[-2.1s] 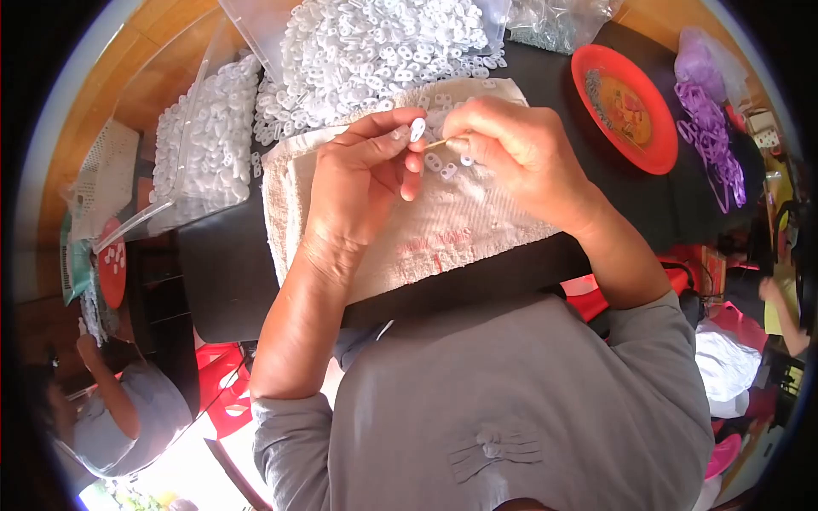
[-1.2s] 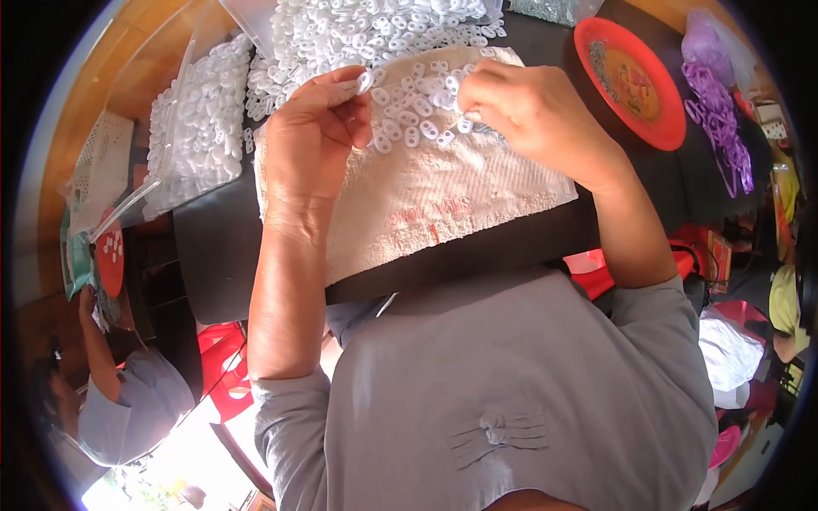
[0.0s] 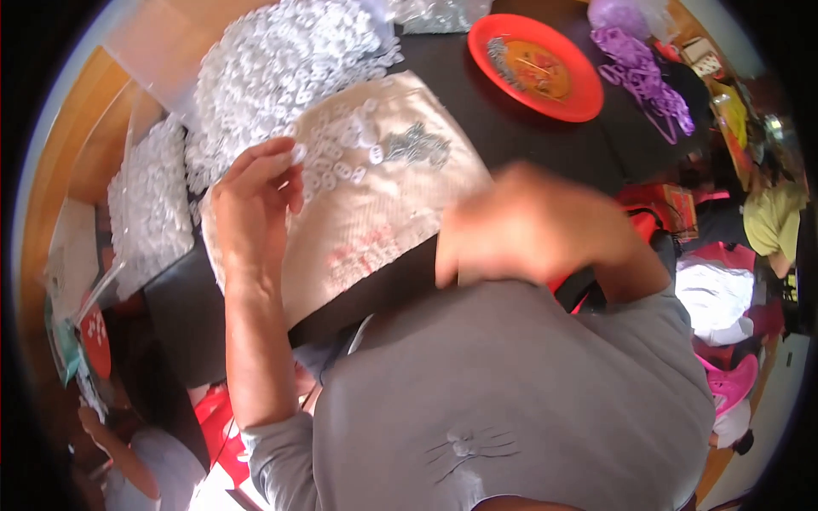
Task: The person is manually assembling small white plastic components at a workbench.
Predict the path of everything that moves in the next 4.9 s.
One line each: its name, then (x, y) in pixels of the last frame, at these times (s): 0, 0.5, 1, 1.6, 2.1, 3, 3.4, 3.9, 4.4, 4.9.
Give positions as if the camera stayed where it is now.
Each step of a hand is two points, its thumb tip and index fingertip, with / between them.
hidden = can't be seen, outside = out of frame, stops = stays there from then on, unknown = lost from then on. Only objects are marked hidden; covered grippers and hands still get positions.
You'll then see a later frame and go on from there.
left hand: (286, 153)/(296, 141) (317, 165)/(328, 156) (329, 171)/(332, 166) (313, 160)/(316, 143) (308, 162)/(313, 152) (313, 150)/(326, 150) (312, 155)/(323, 153) (365, 166)/(350, 159) (357, 163)/(347, 160) (325, 132)/(334, 129)
right hand: (481, 250)/(469, 246) (428, 346)/(407, 347) (442, 368)/(426, 371) (356, 160)/(351, 157) (350, 167)/(340, 164) (334, 147)/(332, 143) (336, 152)/(346, 148) (343, 107)/(345, 108) (346, 101)/(362, 106) (345, 118)/(356, 128)

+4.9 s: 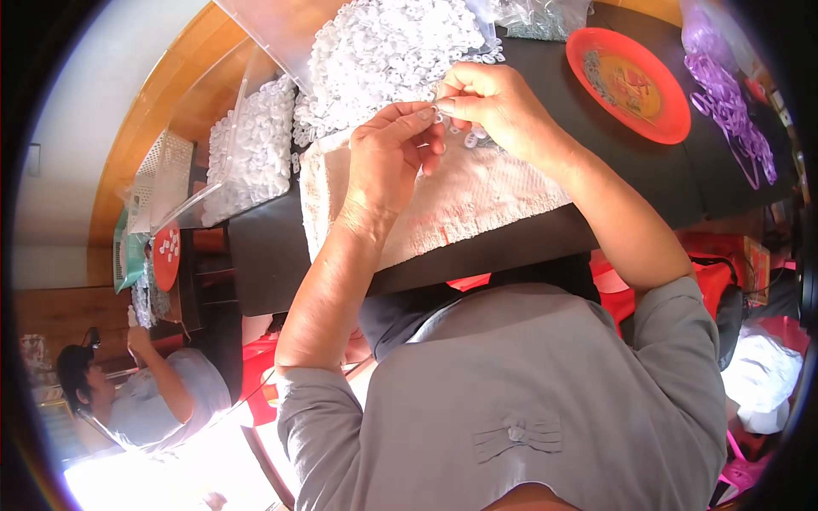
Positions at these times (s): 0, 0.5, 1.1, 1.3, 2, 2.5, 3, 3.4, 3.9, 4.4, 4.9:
white plastic ring insert: (436, 112) (421, 121) (428, 123) (421, 129) hidden hidden hidden hidden hidden hidden hidden
left hand: (425, 112)/(434, 111) (417, 116)/(425, 117) (426, 124)/(428, 123) (421, 128)/(422, 126) (374, 107)/(381, 107) (378, 110)/(383, 108) (411, 118)/(413, 115) (418, 122)/(419, 124) (387, 114)/(390, 112) (408, 117)/(411, 119) (418, 120)/(421, 119)
right hand: (443, 102)/(453, 112) (447, 109)/(450, 113) (444, 116)/(446, 118) (438, 126)/(436, 131) (439, 150)/(432, 147) (449, 173)/(449, 169) (432, 110)/(436, 108) (430, 120)/(432, 124) (447, 175)/(448, 171) (447, 102)/(449, 109) (443, 104)/(445, 112)

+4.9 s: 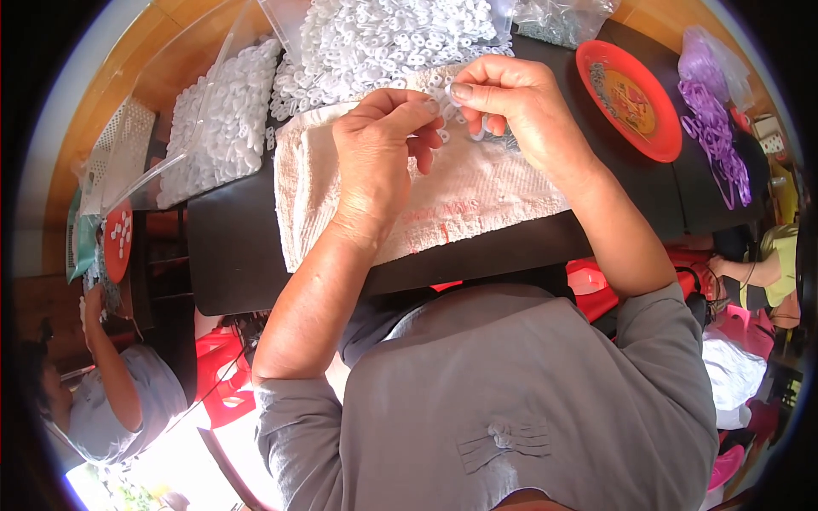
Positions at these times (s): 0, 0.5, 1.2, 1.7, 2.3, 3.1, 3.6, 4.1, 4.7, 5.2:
white oval plastic shell: (454, 93) (455, 95) (453, 97) (458, 109) (449, 109) (455, 97) (456, 94) (471, 109) (485, 125) (485, 125)
white plastic ring insert: hidden hidden (441, 104) (449, 119) (444, 119) (444, 106) (443, 134) hidden hidden hidden
left hand: (428, 103)/(429, 103) (429, 108)/(430, 105) (439, 111)/(439, 100) (458, 123)/(453, 95) (456, 126)/(442, 100) (451, 123)/(438, 97) (436, 121)/(442, 116) (434, 108)/(434, 101) (437, 135)/(456, 124) (428, 139)/(445, 128)
right hand: (460, 90)/(458, 99) (463, 91)/(461, 100) (463, 91)/(463, 103) (464, 98)/(470, 116) (459, 96)/(461, 119) (465, 91)/(467, 107) (469, 85)/(470, 103) (451, 106)/(453, 117) (624, 89)/(619, 77) (615, 88)/(610, 74)

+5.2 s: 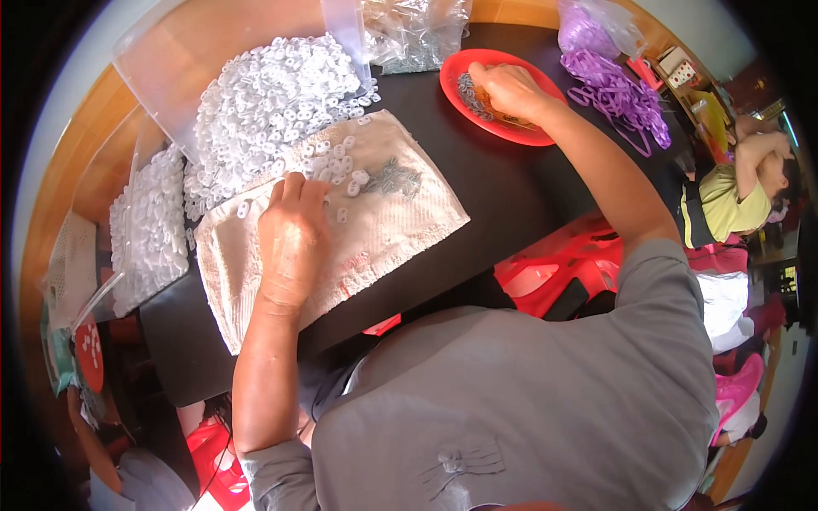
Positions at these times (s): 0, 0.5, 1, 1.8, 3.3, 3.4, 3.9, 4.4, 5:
wooden toothpick: hidden hidden (389, 213) (327, 177) (328, 184) (328, 185) (326, 190) (326, 190) (323, 198)
left hand: (314, 206)/(326, 192) (301, 189)/(308, 176) (306, 177)/(309, 170) (306, 177)/(318, 171) (301, 181)/(299, 174) stops
right hand: (493, 90)/(485, 78) (398, 219)/(381, 214) (403, 206)/(397, 203) (344, 168)/(343, 165) (341, 177)/(346, 174) (343, 177)/(345, 175) (342, 184)/(342, 181) (342, 180)/(342, 178) (340, 188)/(337, 188)

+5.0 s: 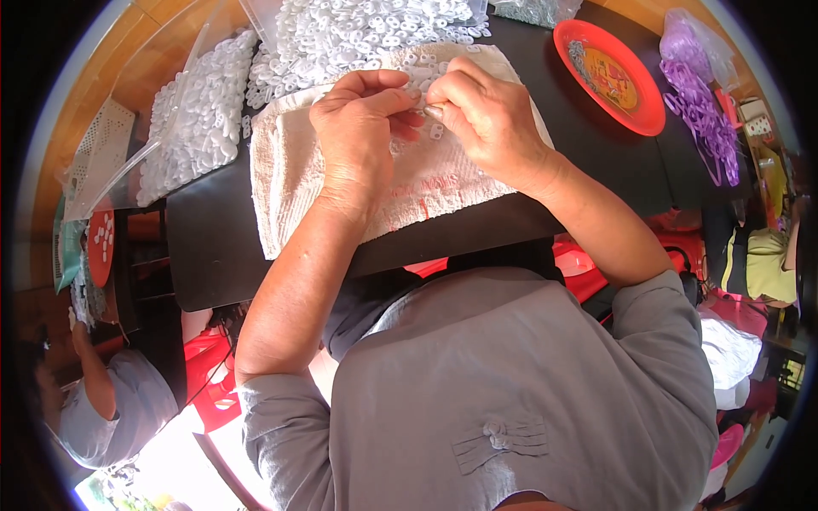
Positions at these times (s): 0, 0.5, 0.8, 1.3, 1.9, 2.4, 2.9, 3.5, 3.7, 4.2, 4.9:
wooden toothpick: (423, 109) (430, 109) (435, 109) (442, 109) (618, 79) hidden hidden hidden hidden hidden hidden
white oval plastic shell: (415, 101) hidden hidden hidden (423, 110) (417, 150) stops
left hand: (404, 90)/(403, 82) (402, 95)/(400, 81) (400, 95)/(394, 81) (392, 90)/(388, 78) (412, 119)/(412, 104) (413, 120)/(418, 115) (343, 63)/(346, 57) (394, 69)/(396, 82) (425, 84)/(419, 101) (412, 87)/(419, 96) (433, 143)/(430, 134)
right hand: (444, 103)/(443, 102) (441, 112)/(438, 109) (436, 112)/(439, 108) (449, 109)/(452, 105) (624, 73)/(622, 72) (471, 97)/(471, 92) (395, 137)/(387, 138) (427, 72)/(422, 68) (436, 86)/(440, 83) (432, 97)/(431, 90) (446, 75)/(441, 71)

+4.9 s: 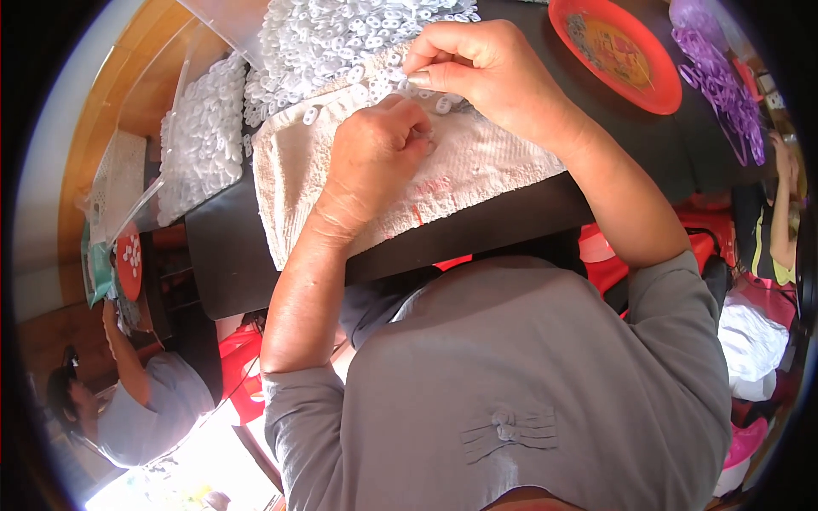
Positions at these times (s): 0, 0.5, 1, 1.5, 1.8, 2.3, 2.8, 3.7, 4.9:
white plastic ring insert: hidden (403, 92) (396, 81) (390, 76) (380, 75) (385, 78) (388, 90) (389, 84) hidden
left hand: (426, 142)/(422, 133) (405, 90)/(410, 95) (392, 84)/(393, 77) (386, 84)/(393, 77) (378, 82)/(383, 77) (380, 84)/(381, 81) (387, 95)/(385, 92) (383, 87)/(386, 86) (351, 79)/(355, 79)
right hand: (422, 75)/(417, 70) (415, 77)/(412, 75) (411, 72)/(408, 64) (407, 73)/(406, 71) (408, 71)/(404, 70) (408, 74)/(413, 71) (408, 82)/(409, 84) (415, 82)/(413, 81) (412, 135)/(413, 130)

